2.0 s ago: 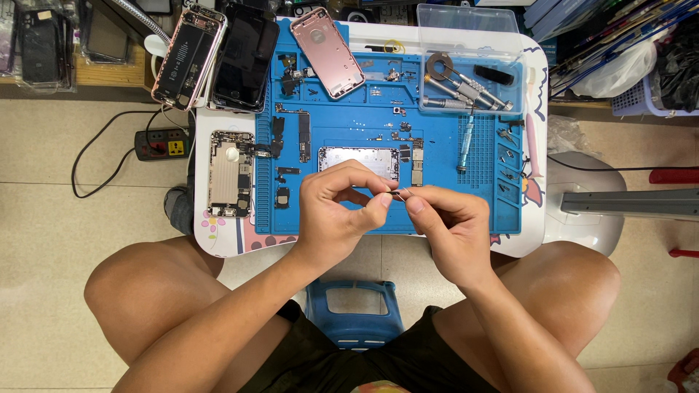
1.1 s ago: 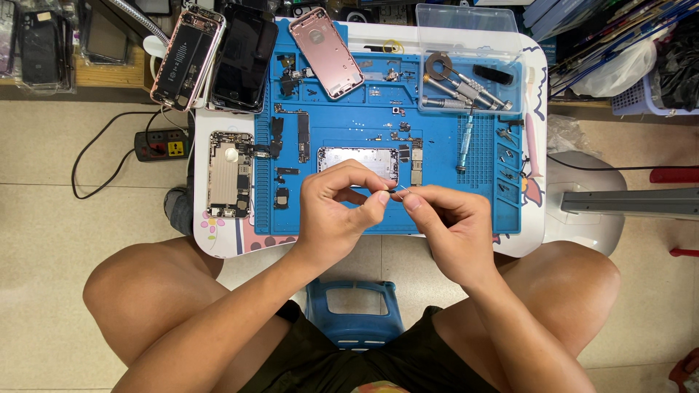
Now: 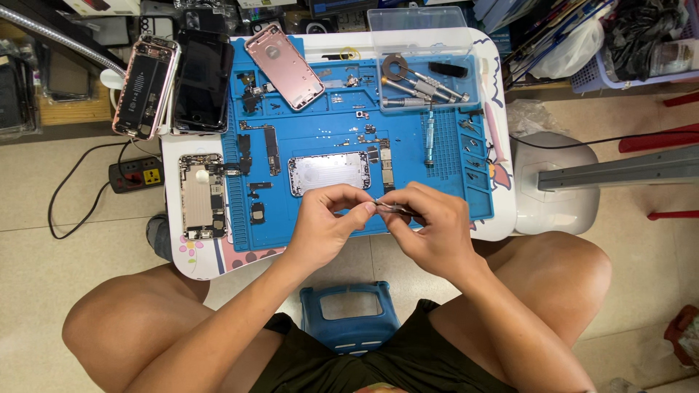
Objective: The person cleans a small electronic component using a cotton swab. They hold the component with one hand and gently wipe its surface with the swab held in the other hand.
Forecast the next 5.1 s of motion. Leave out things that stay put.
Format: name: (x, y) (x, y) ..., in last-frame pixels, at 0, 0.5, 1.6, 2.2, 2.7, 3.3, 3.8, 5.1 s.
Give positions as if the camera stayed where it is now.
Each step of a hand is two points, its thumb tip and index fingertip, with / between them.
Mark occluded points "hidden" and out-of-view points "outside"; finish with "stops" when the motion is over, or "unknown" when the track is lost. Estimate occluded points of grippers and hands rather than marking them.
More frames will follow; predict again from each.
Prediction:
small dark electronic component: (376, 204) (368, 189) hidden (388, 202) (368, 206) (361, 206) (357, 206) (357, 200)
curved metal tweezers: (400, 211) (502, 186) (491, 170) (412, 194) (401, 195) (412, 201) (394, 211) (395, 208)
left hand: (376, 206)/(375, 202) (362, 184)/(370, 185) (373, 193)/(363, 205) (379, 207)/(385, 196) (363, 210)/(364, 199) (363, 216)/(363, 203) (356, 214)/(357, 196) (359, 212)/(358, 190)
right hand: (387, 207)/(382, 206) (495, 191)/(495, 186) (475, 174)/(476, 171) (391, 202)/(389, 205) (383, 205)/(378, 210) (420, 199)/(377, 192) (372, 204)/(361, 204) (372, 198)/(359, 204)

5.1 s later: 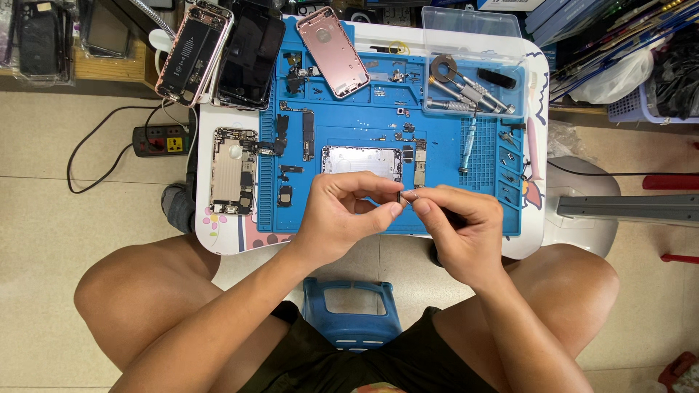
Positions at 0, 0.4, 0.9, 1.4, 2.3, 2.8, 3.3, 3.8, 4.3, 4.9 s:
curved metal tweezers: (439, 212) (438, 213) (441, 215) (440, 216) (426, 211) (424, 208) (429, 211) (438, 213) (439, 210) (444, 217)
left hand: (400, 210)/(402, 188) (400, 213)/(404, 191) (399, 214)/(405, 193) (400, 210)/(403, 188) (404, 209)/(403, 189) (403, 206)/(402, 189) (403, 205)/(401, 183) (391, 196)/(407, 186) (398, 198)/(404, 184) (402, 204)/(416, 195)
right hand: (416, 198)/(402, 202) (415, 202)/(404, 203) (414, 205)/(403, 205) (415, 203)/(404, 200) (413, 198)/(403, 192) (413, 196)/(406, 193) (413, 196)/(406, 193) (415, 196)/(403, 194) (419, 202)/(417, 185) (407, 201)/(405, 200)

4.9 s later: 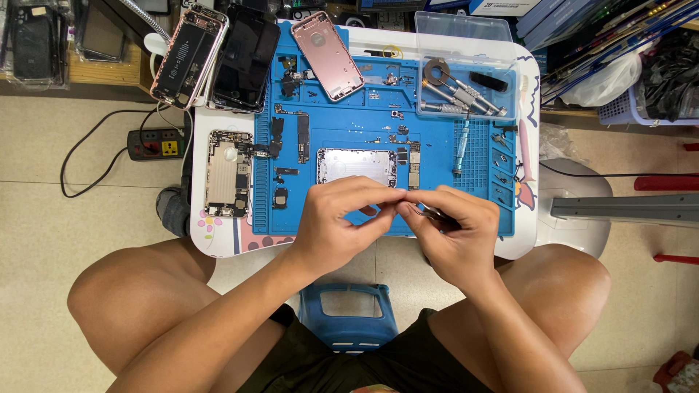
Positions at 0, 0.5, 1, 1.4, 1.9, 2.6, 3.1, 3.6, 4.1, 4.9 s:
curved metal tweezers: (437, 216) (434, 206) (435, 203) (426, 200) (431, 196) (424, 200) (427, 199) (429, 198) (427, 200) (436, 188)
left hand: (396, 204)/(409, 195) (399, 205)/(404, 203) (401, 205)/(401, 205) (400, 204)/(399, 199) (400, 208)/(399, 202) (397, 209)/(393, 205) (394, 210)/(394, 205) (392, 203)/(394, 193) (392, 203)/(391, 194) (393, 202)/(403, 189)
right hand: (401, 201)/(399, 200) (412, 198)/(407, 208) (418, 200)/(415, 215) (413, 203)/(408, 216) (416, 198)/(406, 205) (411, 206)/(405, 216) (414, 206)/(409, 216) (415, 205)/(412, 215) (413, 206)/(410, 216) (423, 190)/(415, 198)

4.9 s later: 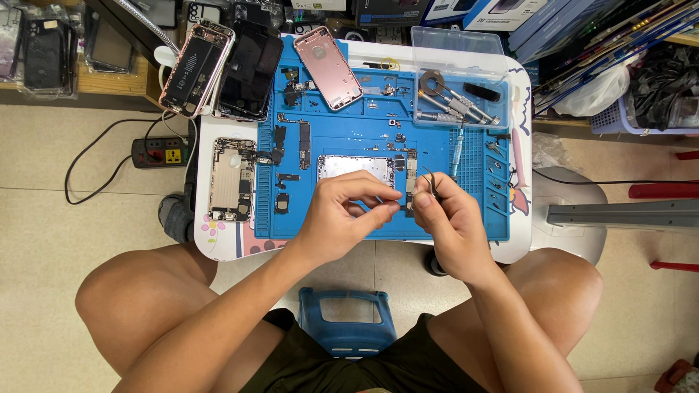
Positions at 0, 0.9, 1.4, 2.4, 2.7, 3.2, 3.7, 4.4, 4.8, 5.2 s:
small dark electronic component: (400, 202) (401, 204) (400, 203) hidden hidden hidden hidden hidden hidden (428, 203)
curved metal tweezers: (433, 191) (429, 200) (427, 202) (423, 219) (408, 219) (434, 203) (489, 182) (501, 191) (503, 198) (454, 213)
left hand: (392, 205)/(401, 192) (398, 210)/(404, 199) (400, 207)/(404, 199) (391, 189)/(400, 188) (391, 189)/(400, 188) (369, 141)/(372, 145) (282, 61)/(273, 63) (296, 74)/(286, 61) (352, 77)/(347, 87) (427, 201)/(436, 203)
right hand: (419, 193)/(413, 201) (411, 193)/(408, 202) (409, 195)/(406, 202) (398, 199)/(394, 198) (405, 202)/(395, 201) (424, 194)/(429, 193) (472, 174)/(473, 179) (482, 187)/(484, 189) (476, 184)/(475, 184) (429, 211)/(432, 207)

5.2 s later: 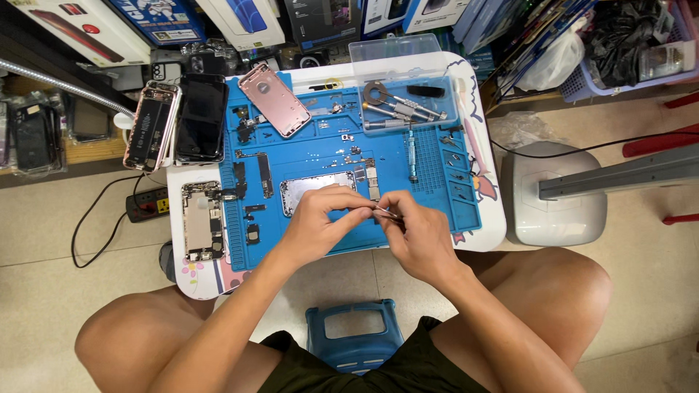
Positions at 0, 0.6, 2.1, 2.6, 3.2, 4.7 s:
small dark electronic component: (372, 209) (349, 198) (348, 199) (314, 182) (299, 185) (307, 188)
curved metal tweezers: (391, 215) (417, 196) (387, 225) stops
white and pink toothbrush: (470, 131) (470, 131) (480, 127) (421, 164) (367, 196) (366, 201)
left hand: (371, 207)/(380, 207) (344, 201)/(353, 195) (344, 201)/(349, 195) (313, 184)/(311, 181) (299, 188)/(299, 188) (306, 193)/(305, 191)
right hand: (383, 215)/(383, 210) (424, 197)/(425, 191) (483, 143)/(491, 142) (435, 169)/(420, 163) (374, 200)/(372, 189) (375, 205)/(362, 197)

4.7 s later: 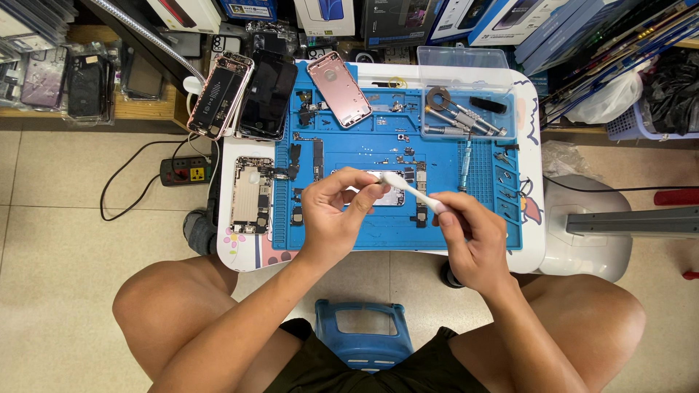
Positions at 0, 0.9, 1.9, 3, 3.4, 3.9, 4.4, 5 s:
small dark electronic component: (382, 181) (379, 175) (375, 172) (374, 173) (373, 172) (373, 176) (367, 167) (374, 171)
white and pink toothbrush: (435, 204) (437, 204) (428, 206) (426, 205) (424, 205) (416, 206) (437, 201) (428, 205)
left hand: (381, 186)/(379, 184) (378, 180)/(379, 178) (374, 173)/(380, 175) (375, 174)/(383, 180) (374, 174)/(382, 177) (377, 179)/(387, 184) (360, 165)/(371, 173) (372, 171)/(383, 178)
right hand: (444, 209)/(430, 199) (448, 209)/(431, 201) (438, 207)/(420, 203) (434, 210)/(417, 203) (433, 212)/(416, 203) (425, 211)/(408, 204) (448, 208)/(430, 201) (438, 211)/(422, 203)

